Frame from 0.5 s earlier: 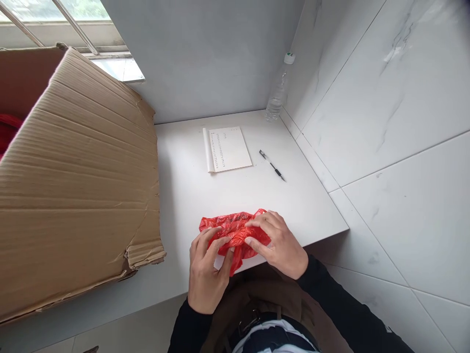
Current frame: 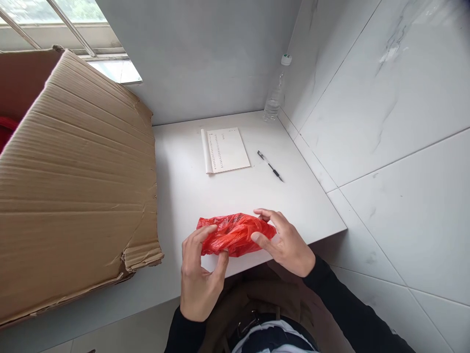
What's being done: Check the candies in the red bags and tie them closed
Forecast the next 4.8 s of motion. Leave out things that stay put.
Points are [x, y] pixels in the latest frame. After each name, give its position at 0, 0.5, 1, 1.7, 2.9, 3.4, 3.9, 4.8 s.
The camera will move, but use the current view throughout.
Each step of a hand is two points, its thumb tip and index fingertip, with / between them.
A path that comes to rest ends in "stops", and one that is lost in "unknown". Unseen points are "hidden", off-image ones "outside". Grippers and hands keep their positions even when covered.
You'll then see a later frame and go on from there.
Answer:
red plastic candy bag: [235, 234] [235, 236] [233, 237] [232, 239] [217, 248] [216, 251] [221, 252] [231, 251]
left hand: [224, 249]/[216, 231] [201, 256]/[193, 254] [204, 257]/[195, 254] [205, 261]/[196, 256] [170, 258]/[177, 245] [168, 262]/[176, 242] [174, 267]/[182, 243] [199, 267]/[195, 239]
right hand: [254, 234]/[255, 216] [288, 227]/[288, 220] [301, 249]/[325, 215] [255, 237]/[243, 206] [228, 247]/[219, 241] [235, 253]/[222, 243] [246, 248]/[235, 238] [269, 249]/[260, 254]

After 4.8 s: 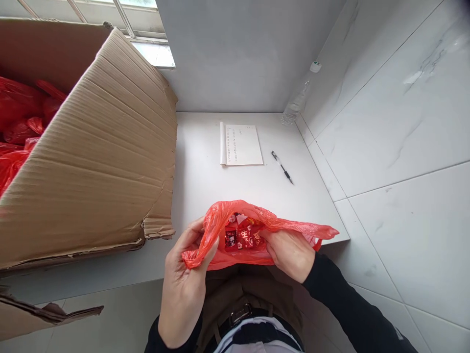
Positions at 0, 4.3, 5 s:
red plastic candy bag: [241, 234] [245, 242] [248, 255]
right hand: [275, 241]/[264, 245] [266, 252]/[257, 223] [256, 232]/[234, 218]

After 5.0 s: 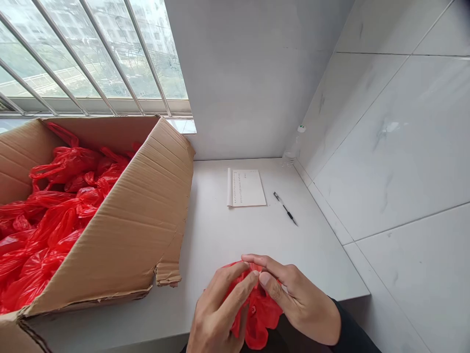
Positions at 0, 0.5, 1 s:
red plastic candy bag: [255, 306] [249, 300] [245, 289]
left hand: [238, 294]/[261, 278] [238, 306]/[247, 310] [208, 325]/[208, 326]
right hand: [261, 280]/[243, 265] [254, 287]/[255, 287] [287, 248]/[286, 254]

